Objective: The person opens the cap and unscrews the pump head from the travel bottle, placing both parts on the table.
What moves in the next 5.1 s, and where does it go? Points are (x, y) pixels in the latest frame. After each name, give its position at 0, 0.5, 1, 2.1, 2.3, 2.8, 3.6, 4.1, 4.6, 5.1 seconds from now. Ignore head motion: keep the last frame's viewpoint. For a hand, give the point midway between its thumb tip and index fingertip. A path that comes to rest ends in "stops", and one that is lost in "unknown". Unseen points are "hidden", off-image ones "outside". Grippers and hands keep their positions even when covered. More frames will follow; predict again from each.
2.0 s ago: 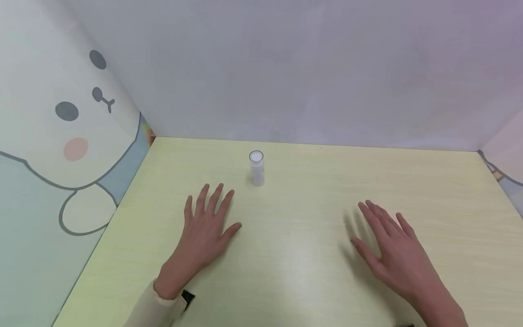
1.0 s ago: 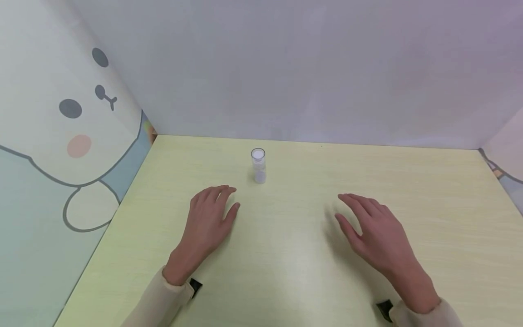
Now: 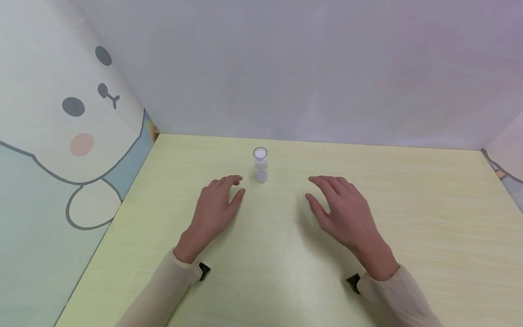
clear travel bottle body: (261, 173) (261, 173) (261, 173) (260, 172) (260, 172) (262, 171) (266, 171) (267, 177) (271, 182) (276, 187)
clear plastic cap: (260, 156) (260, 156) (260, 156) (260, 155) (260, 155) (262, 154) (271, 157) (281, 164) (294, 171) (299, 185)
white pump head: (261, 159) (261, 159) (261, 159) (261, 159) (260, 157) (262, 156) (270, 158) (279, 166) (291, 171) (298, 184)
left hand: (241, 187) (245, 179) (249, 175) (259, 167) (259, 168) (261, 169) (266, 172) (271, 175) (278, 180) (280, 188)
right hand: (312, 191) (295, 180) (285, 168) (263, 157) (262, 157) (263, 156) (274, 160) (284, 167) (298, 170) (305, 183)

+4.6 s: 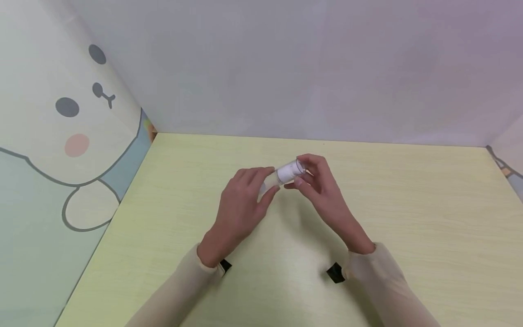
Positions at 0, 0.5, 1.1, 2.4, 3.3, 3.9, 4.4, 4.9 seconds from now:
clear travel bottle body: (269, 183) (274, 188) (280, 195) (281, 205) stops
clear plastic cap: (293, 171) (298, 185) (304, 193) (308, 201) (311, 199) (319, 196) (329, 193) (336, 188)
white pump head: (289, 172) (296, 185) (302, 193) (306, 202) (309, 199) (307, 199) stops
left hand: (276, 181) (278, 189) (284, 197) (288, 208) stops
right hand: (297, 170) (304, 184) (299, 198) (309, 205) (315, 199) (319, 198) (330, 191) (344, 187)

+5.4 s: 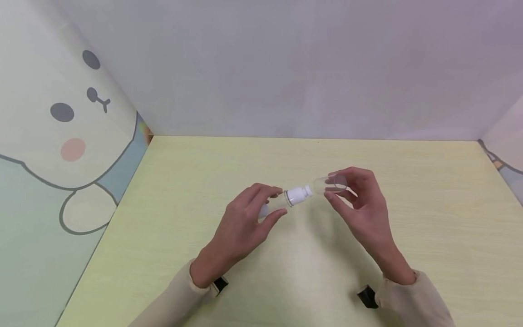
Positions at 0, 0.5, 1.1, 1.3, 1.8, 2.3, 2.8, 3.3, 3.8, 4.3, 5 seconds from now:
clear travel bottle body: (274, 204) (273, 203) (273, 202) (272, 202) (272, 202) (273, 202) (272, 203) (273, 203) (278, 208) (278, 211) (281, 213)
clear plastic cap: (331, 185) (337, 184) (343, 187) (343, 188) (342, 193) (343, 195) (347, 193) stops
left hand: (283, 206) (283, 204) (282, 204) (282, 204) (281, 204) (282, 204) (282, 204) (284, 204) (287, 208) (288, 212) (290, 215)
right hand: (336, 186) (337, 187) (344, 189) (345, 191) (344, 194) (344, 196) (349, 191) (333, 191) (315, 196) (307, 199) (306, 199)

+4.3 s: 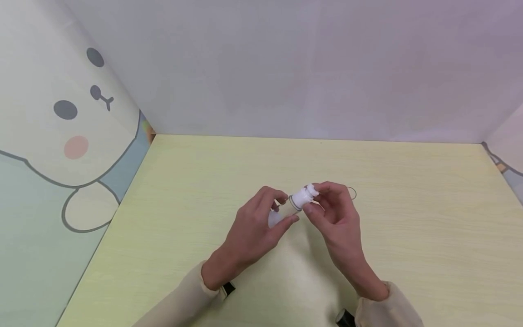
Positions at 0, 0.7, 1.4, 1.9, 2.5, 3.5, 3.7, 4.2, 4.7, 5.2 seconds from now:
left hand: (292, 212) (294, 215) (296, 216) (296, 219) (296, 219) (297, 221) (299, 222) (296, 220) stops

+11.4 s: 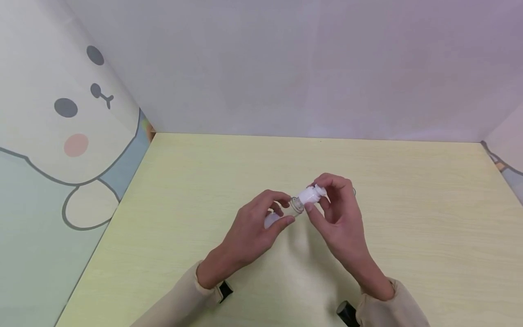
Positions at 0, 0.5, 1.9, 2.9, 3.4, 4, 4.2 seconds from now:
clear travel bottle body: (282, 213) (279, 212) (276, 212) (277, 211) (275, 206) (279, 194) (279, 192)
left hand: (292, 214) (288, 213) (284, 213) (285, 212) (283, 207) (285, 194) (284, 192)
right hand: (314, 196) (315, 186) (305, 200) (306, 199) (310, 197) (319, 211) (324, 213)

